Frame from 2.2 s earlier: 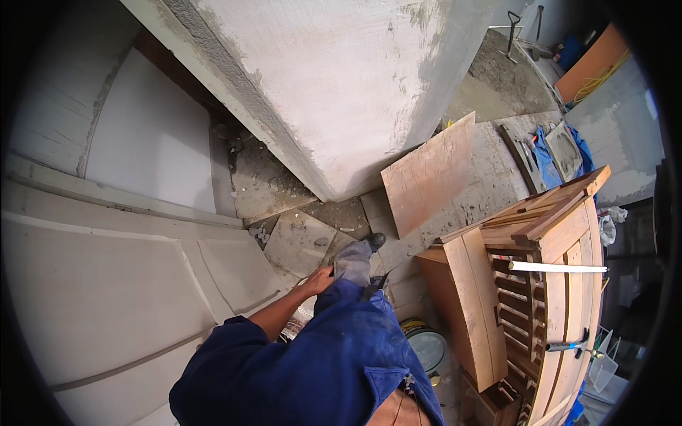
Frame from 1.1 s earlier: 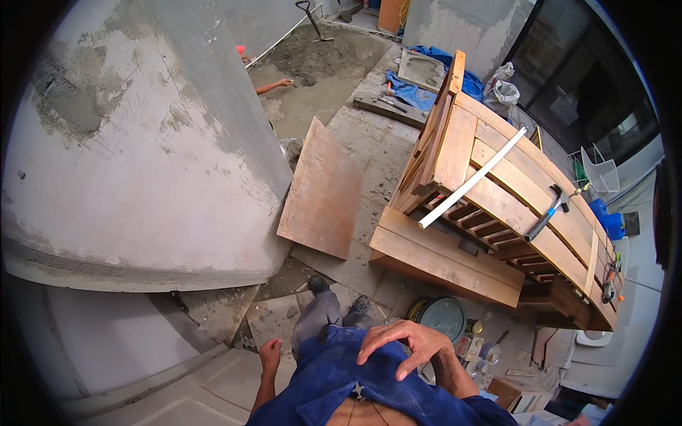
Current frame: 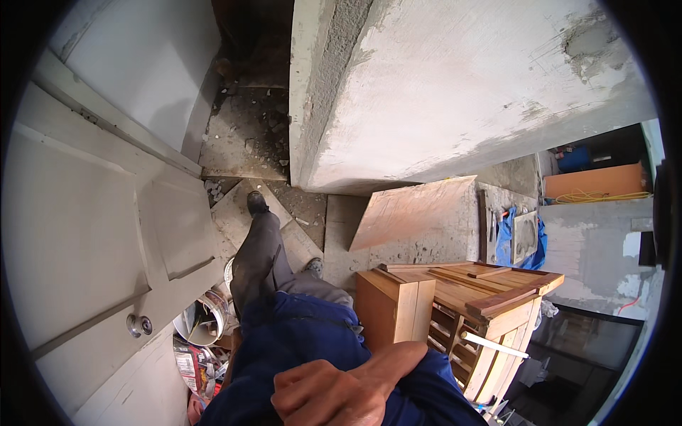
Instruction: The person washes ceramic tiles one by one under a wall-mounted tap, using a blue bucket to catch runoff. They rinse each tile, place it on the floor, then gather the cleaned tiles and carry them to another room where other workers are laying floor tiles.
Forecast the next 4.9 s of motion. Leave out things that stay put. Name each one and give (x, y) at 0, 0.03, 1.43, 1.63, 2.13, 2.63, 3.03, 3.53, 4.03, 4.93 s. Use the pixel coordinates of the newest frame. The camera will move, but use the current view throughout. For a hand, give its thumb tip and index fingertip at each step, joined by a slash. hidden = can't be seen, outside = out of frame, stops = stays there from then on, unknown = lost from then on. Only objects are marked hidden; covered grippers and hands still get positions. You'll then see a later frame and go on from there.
left hand: (248, 324)/(245, 324) (248, 321)/(245, 321) (216, 60)/(212, 65) (224, 48)/(221, 50) (238, 27)/(234, 28) (235, 24)/(226, 19) (233, 21)/(222, 17) (236, 24)/(226, 22) (239, 25)/(229, 19) (236, 19)/(230, 15)
right hand: outside outside (279, 98)/(285, 104) (282, 97)/(286, 103) (273, 94)/(273, 100) (264, 69)/(260, 78) (265, 65)/(262, 73) (307, 27)/(307, 33) (310, 7)/(312, 11) (242, 2)/(243, 5)

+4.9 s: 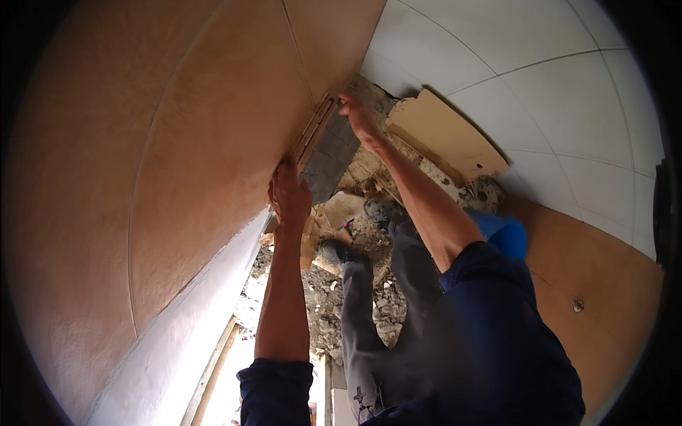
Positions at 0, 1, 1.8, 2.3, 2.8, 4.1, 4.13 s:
stack of grey ceramic tiles with tan backs: (328, 149) (319, 158) (353, 181) (362, 199) (375, 197) (387, 337) (383, 338)
left hand: (301, 183)/(288, 158) (313, 189)/(288, 163) (356, 211)/(342, 196) (303, 219)/(310, 228) (337, 221)/(351, 219) (403, 396)/(411, 377) (402, 396)/(410, 378)
right hand: (333, 106)/(337, 95) (311, 114)/(323, 99) (379, 121)/(376, 128) (372, 149)/(377, 152) (385, 162)/(394, 158) (381, 383)/(391, 360) (374, 386)/(385, 363)

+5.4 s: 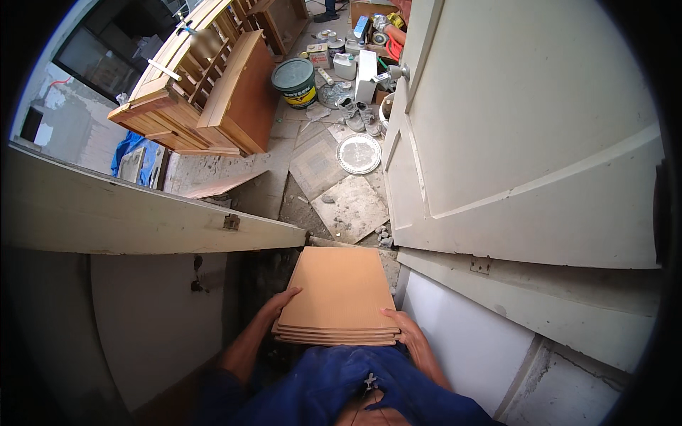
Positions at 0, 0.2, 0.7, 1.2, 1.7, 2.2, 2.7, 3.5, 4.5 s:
stack of grey ceramic tiles with tan backs: (338, 295) (347, 276) (347, 234) (323, 190) (306, 159) (270, 146) (228, 154) (202, 159) (177, 163)
left hand: (300, 288)/(305, 296) (315, 263)/(319, 272) (319, 222)/(323, 232) (301, 191)/(306, 202) (282, 167)/(291, 176) (250, 159)/(258, 166) (209, 169)/(218, 176) unknown
right hand: (382, 310)/(376, 315) (393, 291)/(387, 295) (395, 234)/(393, 242) (367, 172)/(367, 183) (336, 133)/(341, 145) (291, 116)/(299, 128) (247, 121)/(254, 132) (220, 129)/(225, 140) (182, 135)/(190, 142)

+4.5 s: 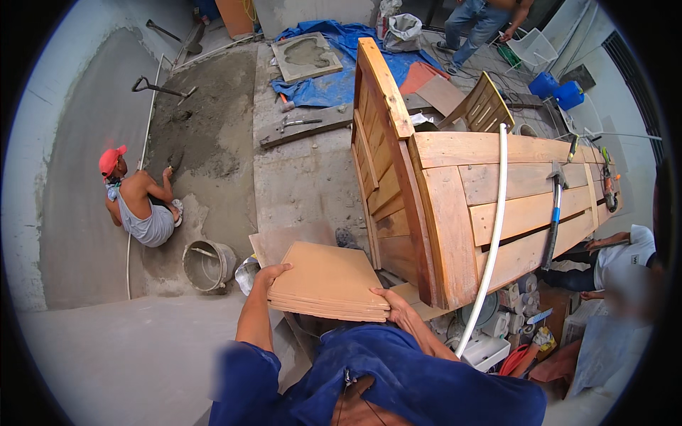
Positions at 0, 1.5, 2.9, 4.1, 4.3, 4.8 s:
stack of grey ceramic tiles with tan backs: (328, 280) (326, 219) (274, 153) (258, 155) (248, 175) (251, 180)
left hand: (291, 266)/(292, 274) (295, 196)/(296, 209) (253, 175)/(267, 181) (242, 183)/(255, 187) (229, 205)/(242, 209) (235, 211)/(249, 216)
right hand: (371, 289)/(365, 292) (376, 230)/(365, 238) (293, 118)/(303, 129) (268, 121)/(279, 130) (256, 142)/(266, 151) (258, 146)/(269, 155)

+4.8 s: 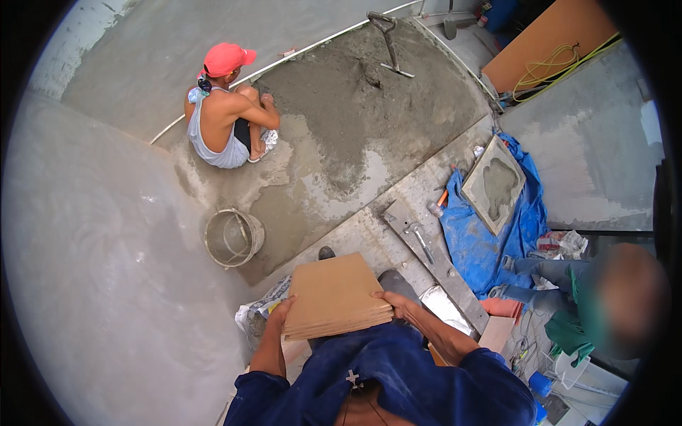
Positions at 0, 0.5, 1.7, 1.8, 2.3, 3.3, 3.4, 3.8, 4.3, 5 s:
stack of grey ceramic tiles with tan backs: (335, 295) (377, 292) (380, 309) (377, 303) (370, 297) (371, 311) (367, 314) (360, 323) (362, 308) (362, 302)
left hand: (296, 295)/(301, 301) (344, 294)/(348, 300) (359, 332)/(368, 326) (361, 331)/(370, 324) (368, 324)/(375, 314) (396, 330)/(397, 314) (397, 332)/(397, 317) (389, 338)/(388, 322) (395, 311)/(390, 300) (393, 294)/(384, 290)
right hand: (372, 293)/(369, 299) (420, 284)/(415, 290) (396, 290)/(403, 290) (389, 285)/(396, 286) (357, 267)/(367, 265) (342, 311)/(347, 294) (338, 314)/(343, 299) (328, 327)/(333, 312) (334, 329)/(335, 315) (349, 328)/(346, 320)

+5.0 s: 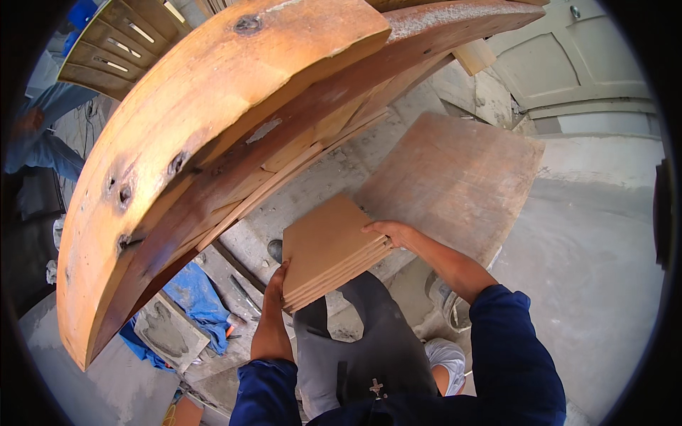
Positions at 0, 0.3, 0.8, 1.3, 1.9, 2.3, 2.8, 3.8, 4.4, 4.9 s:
stack of grey ceramic tiles with tan backs: (332, 249) (326, 246) (316, 236) (289, 214) (288, 202) (305, 207) (305, 207) (305, 207) (305, 207) hidden
left hand: (286, 260)/(299, 261) (282, 256)/(295, 258) (278, 247)/(287, 252) (253, 233)/(267, 241) (240, 224)/(258, 235) (235, 233)/(247, 234) (236, 339)/(237, 340) (232, 271)/(228, 261) (347, 227)/(338, 216) (441, 221)/(432, 212)
right hand: (362, 231)/(361, 232) (350, 223)/(351, 224) (342, 208)/(347, 210) (321, 169)/(321, 184) (314, 151)/(313, 162) (325, 172)/(327, 174) (390, 329)/(391, 328) (398, 380)/(389, 374) (348, 396)/(339, 390) (306, 376)/(300, 364)

